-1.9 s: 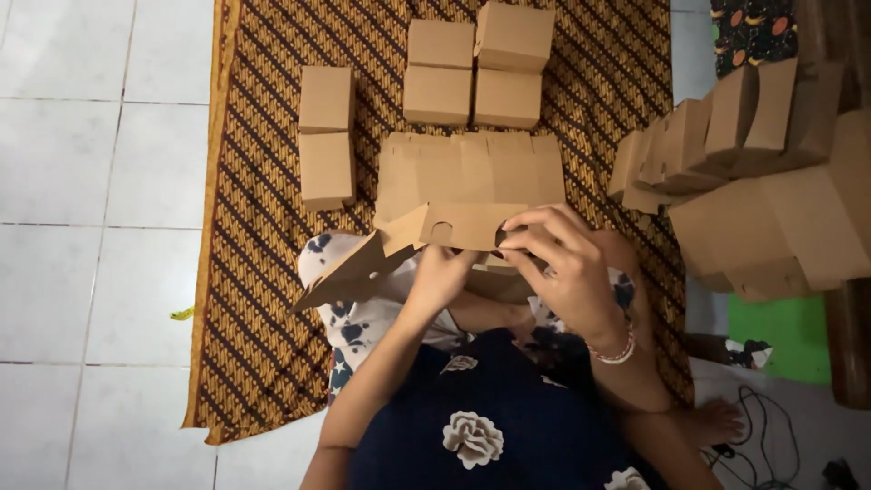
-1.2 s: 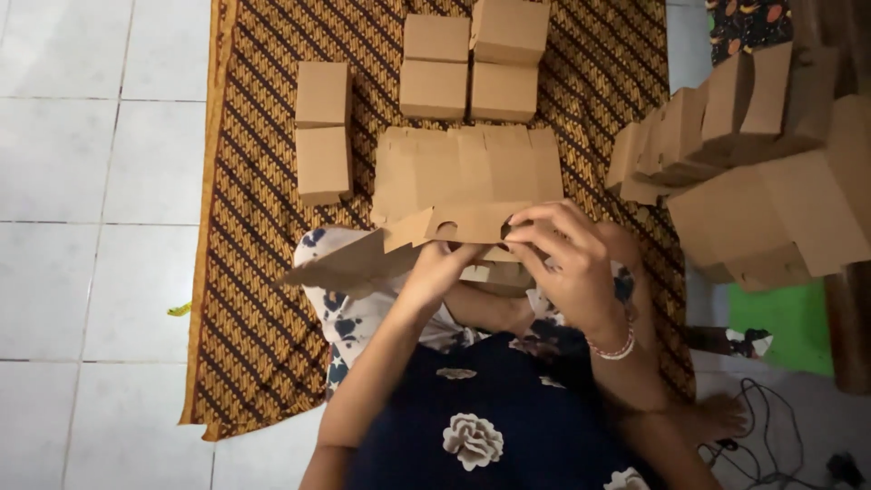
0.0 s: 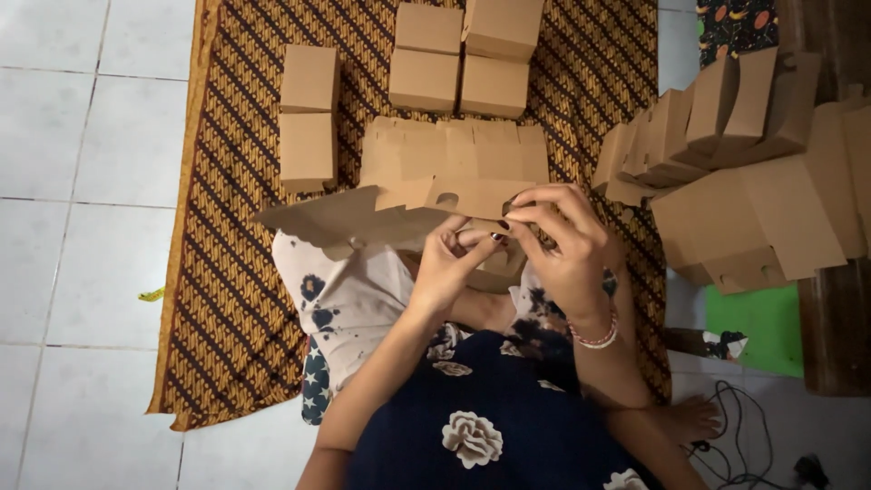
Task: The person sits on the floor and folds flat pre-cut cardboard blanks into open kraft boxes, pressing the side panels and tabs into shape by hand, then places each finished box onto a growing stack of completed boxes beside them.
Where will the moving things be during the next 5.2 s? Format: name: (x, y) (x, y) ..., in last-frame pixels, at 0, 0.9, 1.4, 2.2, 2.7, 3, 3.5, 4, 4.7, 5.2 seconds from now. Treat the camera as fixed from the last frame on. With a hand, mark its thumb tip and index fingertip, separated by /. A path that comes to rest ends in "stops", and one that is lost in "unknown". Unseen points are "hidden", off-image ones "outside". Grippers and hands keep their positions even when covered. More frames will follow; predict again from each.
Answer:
kraft cardboard box blank: (422, 218) (423, 216) (427, 209) (444, 204) (461, 215) (462, 221) (466, 232) (468, 219) (458, 224) (461, 228)
left hand: (495, 242)/(486, 212) (496, 238)/(492, 215) (487, 226)/(487, 226) (484, 205)/(489, 221) (518, 244)/(513, 265) (519, 262)/(510, 248) (451, 215)/(470, 216) (449, 218)/(457, 210) (440, 235)/(463, 216) (430, 238)/(450, 219)
right hand: (507, 210)/(508, 218) (521, 212)/(513, 218) (517, 224)/(517, 221) (513, 234)/(522, 232) (499, 223)/(497, 217) (501, 231)/(498, 226) (521, 214)/(511, 215) (529, 205)/(518, 206) (523, 196)/(521, 195) (515, 199)/(516, 201)

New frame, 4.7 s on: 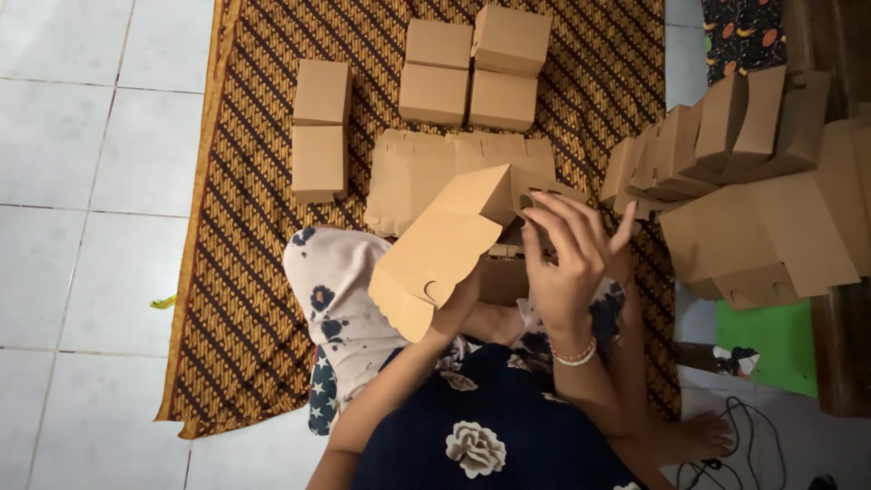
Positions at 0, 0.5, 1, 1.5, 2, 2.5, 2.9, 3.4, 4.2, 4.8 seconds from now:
kraft cardboard box blank: (463, 238) (466, 242) (459, 237) (458, 234) (461, 230) (446, 216) (436, 202) (439, 199) (463, 239) (471, 240)
left hand: (445, 248)/(469, 230) (436, 251)/(456, 232) (407, 263)/(424, 244) (438, 253)/(452, 232) (451, 250)/(462, 230) (472, 223)/(461, 203) (477, 221)/(459, 204) (491, 237)/(482, 228) (496, 244)/(492, 231) (468, 224)/(469, 240)
right hand: (527, 213)/(525, 212) (519, 215)/(519, 217) (508, 214)/(511, 215) (513, 216)/(514, 221) (508, 215)/(514, 220) (487, 243)/(483, 219) (480, 260)/(468, 245) (441, 253)/(444, 245) (510, 213)/(505, 208) (497, 222)/(493, 218)

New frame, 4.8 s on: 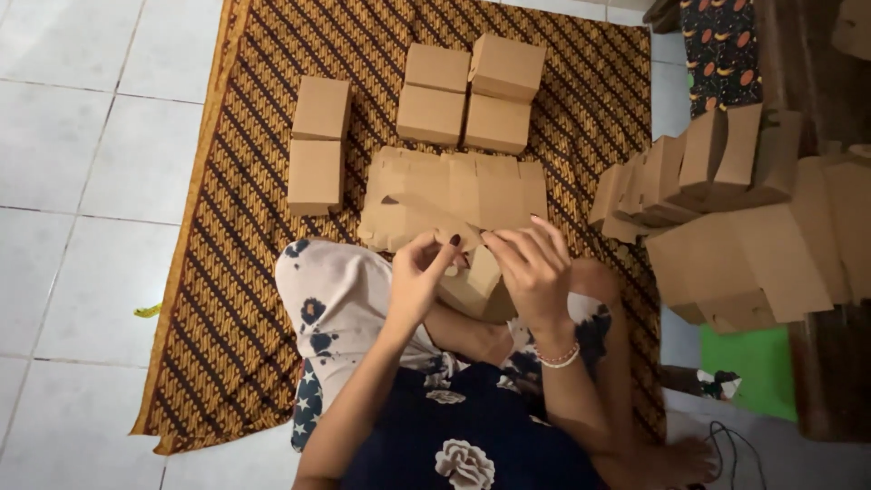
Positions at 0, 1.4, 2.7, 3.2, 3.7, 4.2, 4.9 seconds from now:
kraft cardboard box blank: (463, 256) (476, 279) (460, 260) (458, 258) (462, 254) (465, 247) (493, 234)
left hand: (461, 240)/(461, 256) (462, 261)/(463, 249) (486, 273)/(481, 258) (483, 265)/(472, 242) (492, 274)/(493, 246) (505, 282)/(512, 251) (430, 262)/(391, 224)
right hand: (488, 239)/(485, 235) (521, 245)/(516, 247) (497, 254)/(500, 256) (495, 255)/(496, 253) (504, 251)/(505, 253) (506, 251)/(522, 259) (583, 245)/(625, 221)

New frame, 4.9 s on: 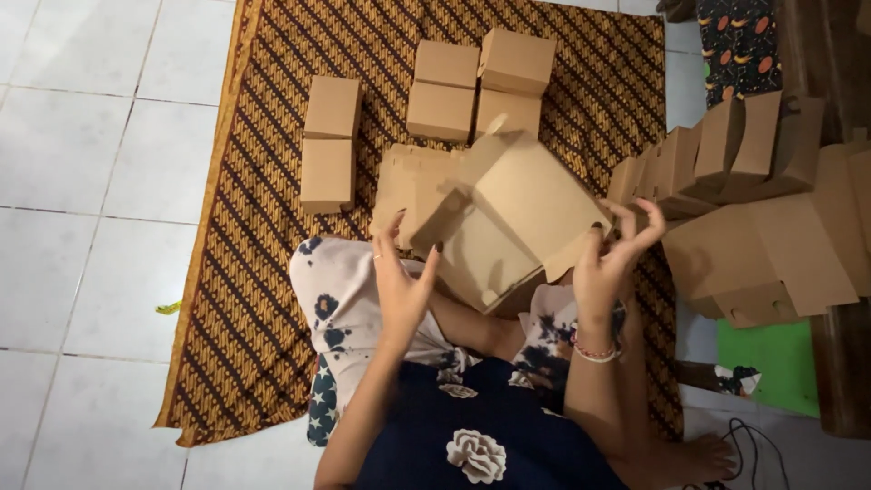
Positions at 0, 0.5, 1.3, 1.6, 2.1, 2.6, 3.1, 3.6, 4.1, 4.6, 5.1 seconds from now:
kraft cardboard box blank: (504, 220) (498, 213) (468, 243) (464, 243) (472, 235) (472, 248) (474, 250) (480, 251) (479, 240) stops
left hand: (440, 249)/(402, 211) (431, 227)/(392, 192) (418, 261)/(400, 207) (412, 272)/(405, 221) (402, 227)/(415, 210) (395, 211)/(399, 192) (433, 217)/(426, 191) (447, 227)/(441, 200) (491, 258)/(468, 247) (493, 232)/(486, 226) (483, 220)/(488, 216)
right hand: (594, 230)/(636, 204) (583, 249)/(617, 215) (506, 204)/(512, 158) (499, 205)/(480, 172) (525, 200)/(498, 182) (514, 210)/(485, 204) (493, 231)/(480, 214) (495, 213)/(496, 203) (502, 199)/(505, 195) (505, 200)/(509, 196) (508, 198)/(512, 197)

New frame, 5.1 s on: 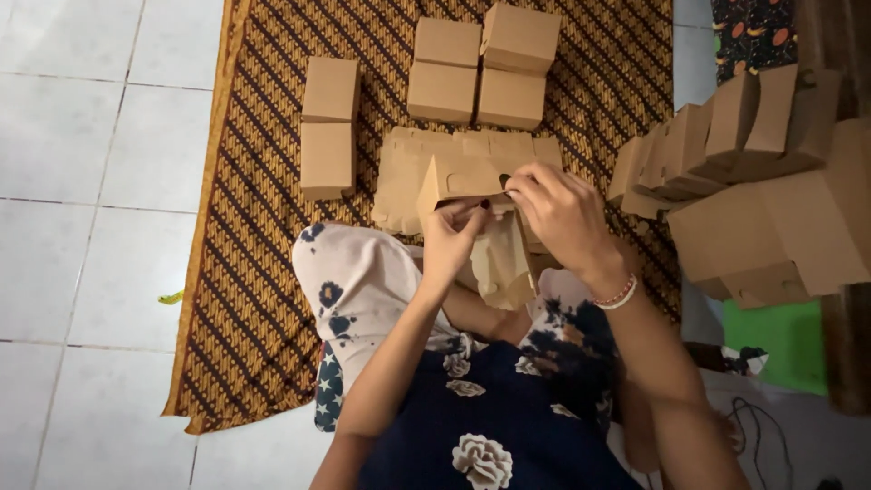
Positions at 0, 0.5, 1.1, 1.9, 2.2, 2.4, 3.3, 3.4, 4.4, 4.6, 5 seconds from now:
kraft cardboard box blank: (483, 226) (476, 212) (475, 220) (476, 211) (466, 194) (455, 181) (420, 192) (422, 192) (449, 214) (456, 214) (456, 236)
left hand: (487, 210)/(491, 205) (485, 204)/(486, 190) (480, 201)/(486, 196) (492, 205)/(487, 194) (480, 195)/(482, 207) (475, 193)/(482, 209) (428, 187)/(439, 209) (426, 191)/(435, 207) (464, 222)/(448, 206) (491, 235)/(489, 220) (497, 239)/(499, 235)
right hand: (512, 187)/(517, 186) (508, 184)/(510, 183) (495, 189)/(500, 189) (507, 189)/(510, 190) (503, 203)/(502, 198) (499, 208)/(494, 200) (480, 237)/(496, 233) (486, 227)/(497, 224) (505, 211)/(514, 217) stops

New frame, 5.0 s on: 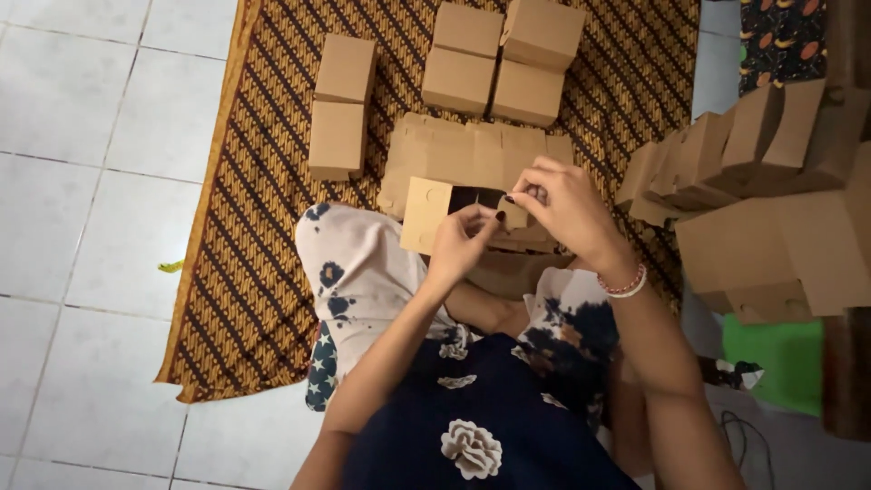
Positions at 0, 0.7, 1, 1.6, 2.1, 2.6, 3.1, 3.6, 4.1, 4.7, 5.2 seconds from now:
kraft cardboard box blank: (463, 218) (466, 216) (471, 209) (464, 210) (456, 208) (459, 193) (519, 197) (508, 187) (503, 140) (508, 137) (491, 146)
left hand: (503, 223)/(505, 221) (499, 216)/(507, 214) (505, 213)/(510, 217) (502, 211)/(505, 213) (487, 210)/(485, 207) (467, 193)/(455, 191) (464, 186)/(459, 189) (452, 181)/(465, 168) (486, 238)/(486, 220) (483, 225)/(484, 216) (519, 207)/(512, 199)
right hand: (518, 197)/(524, 199) (519, 205)/(522, 205) (520, 210)/(528, 212) (514, 211)/(515, 199) (504, 207)/(504, 204) (578, 201)/(598, 159) (571, 201)/(595, 160) (587, 175)/(594, 120) (594, 152)/(626, 99) (601, 154)/(638, 100) (579, 160)/(613, 105)

